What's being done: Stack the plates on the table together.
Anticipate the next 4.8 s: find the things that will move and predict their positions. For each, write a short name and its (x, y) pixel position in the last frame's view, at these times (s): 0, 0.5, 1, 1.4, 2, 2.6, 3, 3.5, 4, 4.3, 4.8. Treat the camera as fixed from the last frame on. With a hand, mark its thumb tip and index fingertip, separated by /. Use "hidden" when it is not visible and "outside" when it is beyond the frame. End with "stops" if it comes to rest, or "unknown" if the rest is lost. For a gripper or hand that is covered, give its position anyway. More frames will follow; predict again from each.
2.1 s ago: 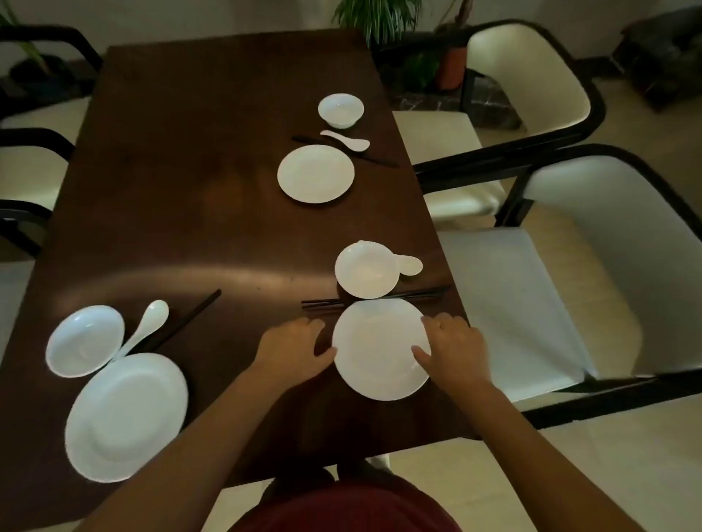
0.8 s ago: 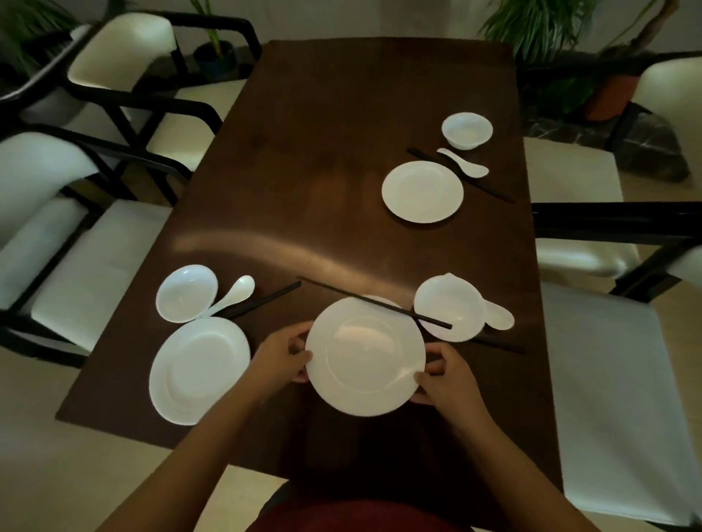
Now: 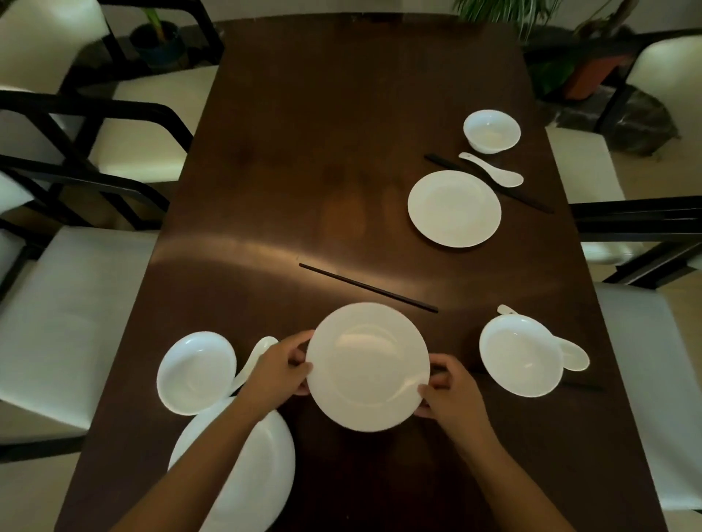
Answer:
white plate: (367, 366) (321, 234) (323, 226) (353, 247) (366, 270) stops
white plate: (236, 469) (236, 469) (236, 469) (236, 469) (236, 469) (236, 469) (236, 469) (246, 471) (339, 326) (368, 267) (366, 266)
black chopstick: (369, 287) (369, 287) (372, 295) (406, 350) (433, 377) stops
left hand: (309, 356)/(316, 324) (277, 244)/(279, 219) (284, 237)/(288, 214) (313, 249)/(319, 225) (322, 264)/(329, 237) (279, 346)/(281, 309) (205, 499)/(171, 456) (181, 491)/(185, 461) (280, 312)/(289, 283) (318, 260)/(327, 242) (319, 262)/(322, 247)
right hand: (411, 374)/(417, 354) (362, 244)/(367, 224) (375, 297)/(373, 295) (417, 358)/(413, 350) (445, 391)/(450, 375) (351, 406)/(350, 379) (283, 440)/(287, 396) (295, 433)/(284, 409) (400, 307)/(395, 283) (415, 263)/(414, 248) (402, 259)/(410, 242)

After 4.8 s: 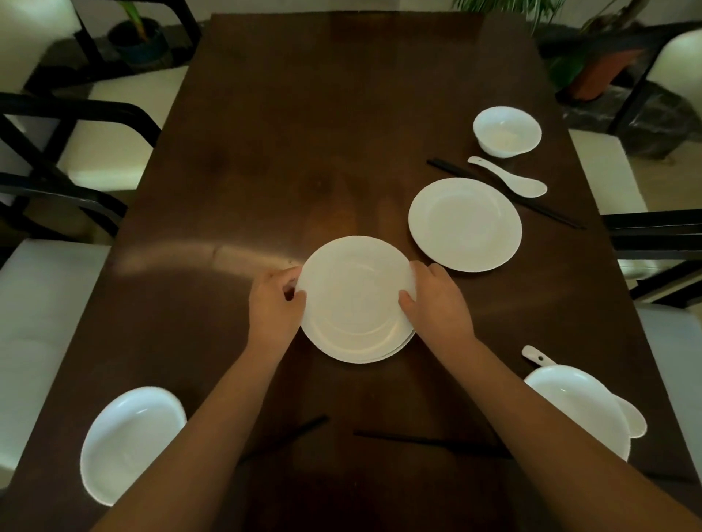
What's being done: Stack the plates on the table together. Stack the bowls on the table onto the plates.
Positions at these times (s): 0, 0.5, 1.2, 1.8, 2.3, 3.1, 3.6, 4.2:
white plate: (356, 298) (365, 302) (367, 318) (367, 318) hidden hidden hidden hidden
white plate: (465, 224) (465, 224) (462, 223) (387, 274) (359, 302) stops
small white bowl: (581, 409) (581, 409) (581, 409) (581, 409) (581, 409) (581, 409) (567, 420) (429, 313)
left hand: (299, 290)/(303, 270) (325, 299)/(304, 263) (353, 353)/(350, 338) (309, 317)/(318, 308) (304, 319)/(301, 316) (436, 381)/(426, 325) (520, 465)/(539, 440) (382, 360)/(389, 341)
right hand: (403, 286)/(412, 264) (408, 289)/(416, 264) (496, 259)/(501, 250) (442, 288)/(437, 275) (410, 307)/(419, 302) (522, 360)/(528, 333) (598, 468)/(605, 438) (455, 330)/(454, 301)

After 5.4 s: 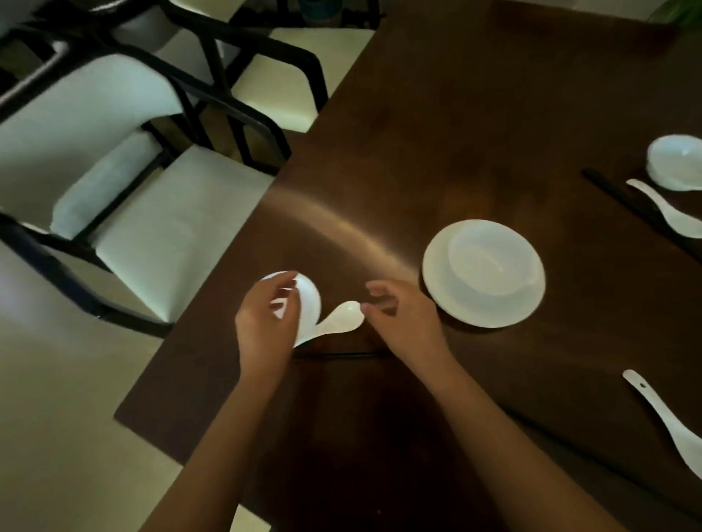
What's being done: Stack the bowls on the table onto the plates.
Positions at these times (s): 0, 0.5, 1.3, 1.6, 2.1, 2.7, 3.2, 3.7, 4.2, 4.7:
small white bowl: (294, 307) (285, 308) (488, 237) (495, 245) (490, 256) (499, 263) stops
small white bowl: (677, 162) (677, 162) (677, 162) (677, 162) (677, 162) (677, 162) (677, 162) (682, 163) (633, 166) (494, 241)
left hand: (283, 291)/(286, 273) (249, 313)/(254, 306) (450, 219)/(453, 211) (458, 228)/(461, 224) (457, 238)/(455, 227) (628, 168)/(646, 134) (699, 140)/(697, 120) (646, 156)/(643, 157) (579, 161)/(585, 156) (452, 232)/(460, 225)
right hand: (357, 303)/(361, 283) (320, 300)/(315, 287) (531, 250)/(534, 234) (530, 257)/(534, 244) (532, 265)/(536, 252) (691, 205)/outside outside outside (660, 180)/(673, 160) (524, 249)/(535, 231)

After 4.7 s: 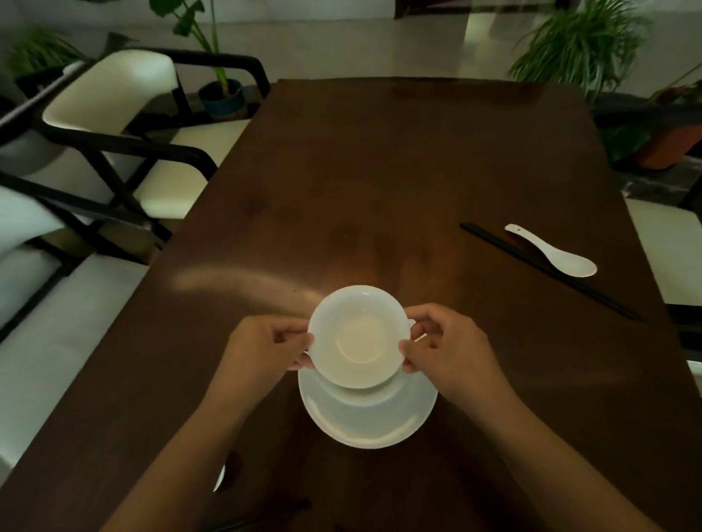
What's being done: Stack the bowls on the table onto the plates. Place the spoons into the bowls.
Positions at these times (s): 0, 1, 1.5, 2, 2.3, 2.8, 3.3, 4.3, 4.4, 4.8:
small white bowl: (359, 336) (359, 350) stops
white soup spoon: (554, 253) (554, 253) (554, 253) (553, 256) (568, 244) (589, 389) (531, 452) (540, 530) (519, 524) (318, 529)
left hand: (309, 334)/(319, 322) (397, 309)/(397, 268) (529, 233)/(541, 212) (533, 242)/(537, 242) (537, 235)/(541, 235) (571, 407)/(581, 398) (518, 483)/(525, 461) (522, 524)/(551, 529) (505, 530)/(528, 530) outside
right hand: (390, 339)/(396, 316) (485, 330)/(491, 300) (576, 259)/(591, 228) (560, 273)/(570, 255) (579, 263)/(583, 233) (618, 349)/(620, 333) outside (558, 444)/(574, 432) (533, 441)/(549, 423) (352, 450)/(358, 444)

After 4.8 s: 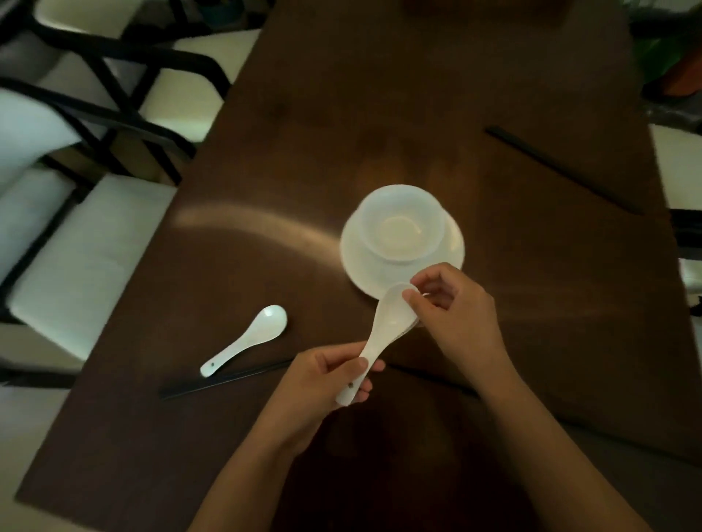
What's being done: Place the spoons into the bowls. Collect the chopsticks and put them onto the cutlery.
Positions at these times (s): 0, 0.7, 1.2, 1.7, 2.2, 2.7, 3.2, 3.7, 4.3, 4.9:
white soup spoon: (378, 340) (177, 354) (203, 227) (279, 217) (382, 185) (379, 219) (375, 223) hidden hidden hidden
white soup spoon: (380, 337) (190, 351) (229, 229) (295, 220) (385, 190) (380, 222) (376, 225) hidden hidden hidden
white soup spoon: (247, 339) (272, 309) (218, 242) (288, 217) (383, 184) (380, 218) stops
pair of black chopsticks: (252, 373) (252, 373) (252, 373) (252, 373) (252, 373) (252, 373) (252, 373) (277, 364) (275, 377) (291, 403)
left hand: (363, 361)/(378, 347) (166, 375)/(180, 364) (172, 234)/(201, 241) (269, 233)/(286, 242) (340, 181)/(345, 177) (346, 210)/(348, 201) (351, 206)/(346, 204) (257, 379)/(259, 343) (248, 383)/(257, 367) (244, 406)/(256, 393)
right hand: (405, 288)/(410, 283) (299, 278)/(300, 278) (258, 185)/(260, 183) (337, 168)/(347, 140) (434, 181)/(428, 176) (426, 219)/(421, 216) (418, 223)/(421, 220) (321, 361)/(315, 325) (329, 369)/(326, 361) (341, 411)/(337, 399)

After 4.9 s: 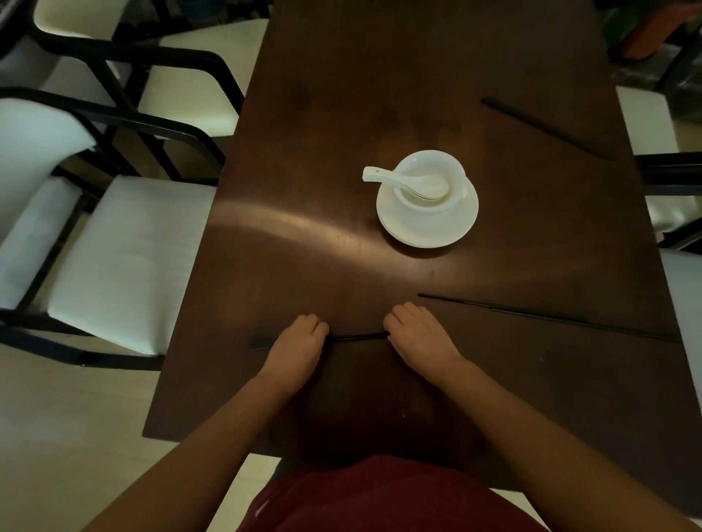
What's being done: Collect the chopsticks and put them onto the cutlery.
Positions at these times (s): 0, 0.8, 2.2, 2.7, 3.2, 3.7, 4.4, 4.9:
black chopstick: (501, 309) (501, 309) (483, 331) (493, 335) (506, 300) (535, 222) (515, 206) (521, 224)
black chopstick: (587, 324) (587, 324) (486, 333) (497, 344) (509, 312) (542, 249) (526, 229) (529, 246)
pair of black chopsticks: (351, 338) (413, 305) (476, 329) (487, 332) (500, 307) (538, 226) (516, 210) (521, 230)
pair of black chopsticks: (546, 128) (546, 128) (546, 128) (546, 128) (546, 128) (546, 128) (548, 138) (565, 160)
left hand: (317, 342)/(323, 332) (415, 324)/(426, 312) (491, 346)/(499, 340) (492, 333)/(499, 326) (509, 293)/(516, 288) (546, 221)/(554, 216) (525, 206)/(530, 200) (527, 219)/(535, 219)
right hand: (395, 335)/(389, 328) (560, 329)/(553, 299) (518, 369)/(512, 365) (524, 370)/(513, 376) (535, 347)/(534, 352) (587, 222)/(580, 217) (604, 157)/(601, 158) (626, 171)/(619, 180)

